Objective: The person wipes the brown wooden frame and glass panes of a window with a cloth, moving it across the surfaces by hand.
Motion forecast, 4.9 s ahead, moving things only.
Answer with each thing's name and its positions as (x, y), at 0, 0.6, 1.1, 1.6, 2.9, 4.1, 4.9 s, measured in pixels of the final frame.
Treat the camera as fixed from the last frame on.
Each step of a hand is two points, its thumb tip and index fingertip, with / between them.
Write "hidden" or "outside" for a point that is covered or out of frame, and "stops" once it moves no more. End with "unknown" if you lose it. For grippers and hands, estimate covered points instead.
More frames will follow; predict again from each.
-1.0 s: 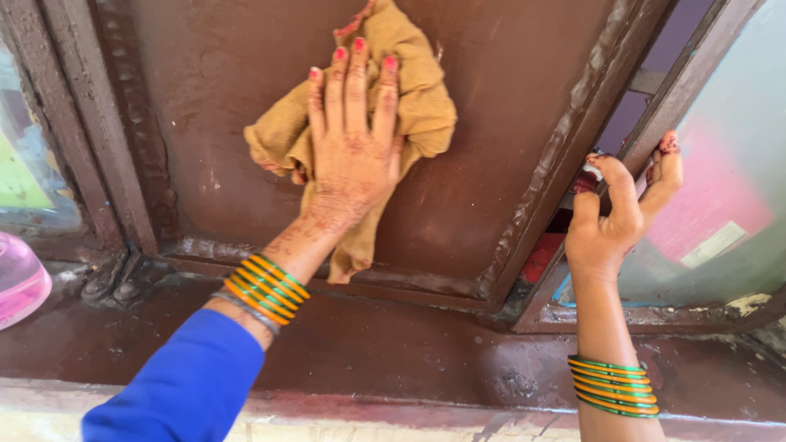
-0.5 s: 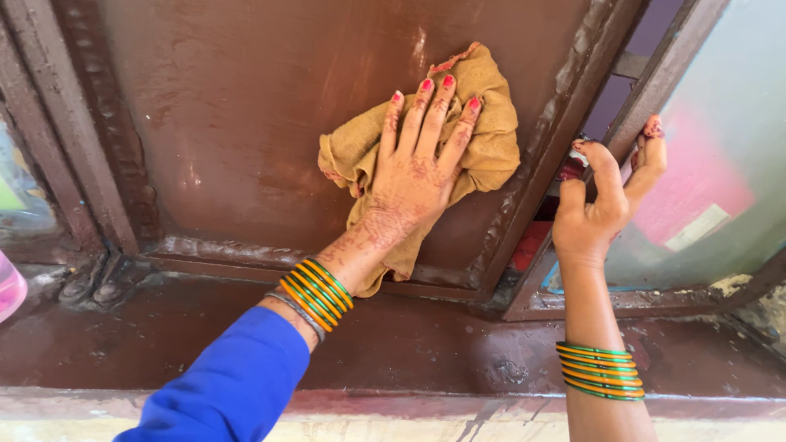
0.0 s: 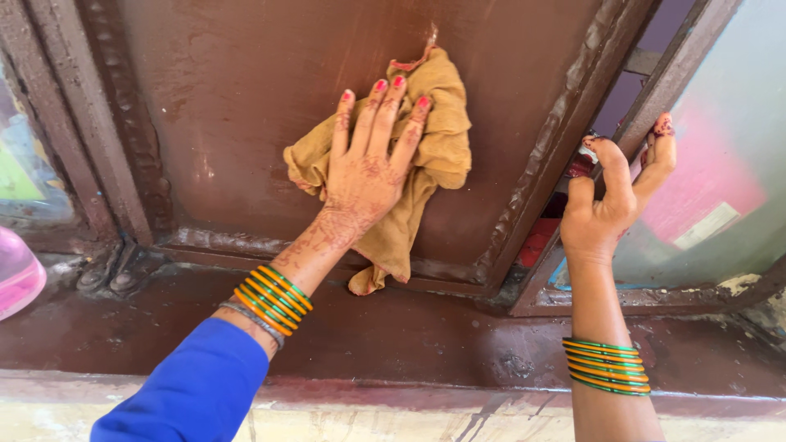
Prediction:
tan cleaning cloth: (387, 160) (294, 164) (284, 174) (321, 182) (342, 201) (264, 203) (325, 204)
left hand: (411, 150)/(422, 99) (304, 151)/(284, 96) (313, 166)/(281, 112) (355, 188)/(338, 133) (360, 201)/(362, 157) (283, 194)/(217, 152) (360, 208)/(337, 158)
right hand: (587, 178)/(587, 150) (583, 179)/(581, 149) (581, 180)/(583, 150) (581, 182)/(582, 152) (578, 183)/(579, 152) (572, 186)/(574, 152) (572, 187)/(572, 154)

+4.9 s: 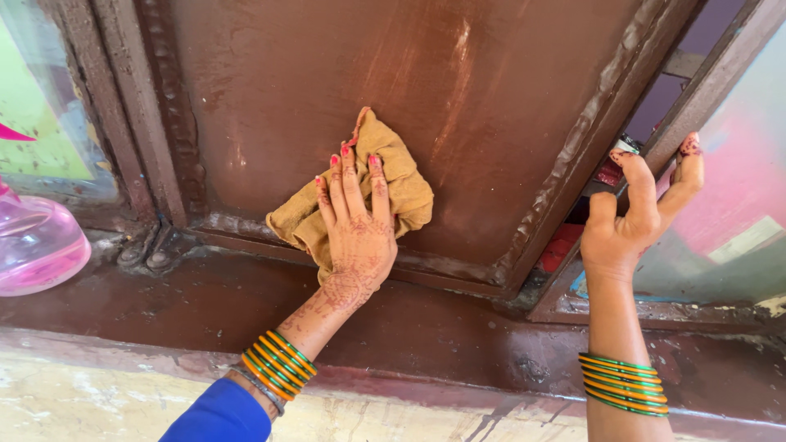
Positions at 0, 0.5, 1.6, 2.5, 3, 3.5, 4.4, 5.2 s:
tan cleaning cloth: (356, 199) (417, 206) (371, 171) (392, 136) (448, 177) (415, 173) (303, 156) (384, 167)
left hand: (390, 204)/(371, 153) (439, 217)/(448, 166) (377, 165)/(351, 108) (441, 146)/(407, 76) (475, 188)/(486, 140) (420, 159)/(424, 113) (321, 144)/(264, 85) (426, 181)/(406, 123)

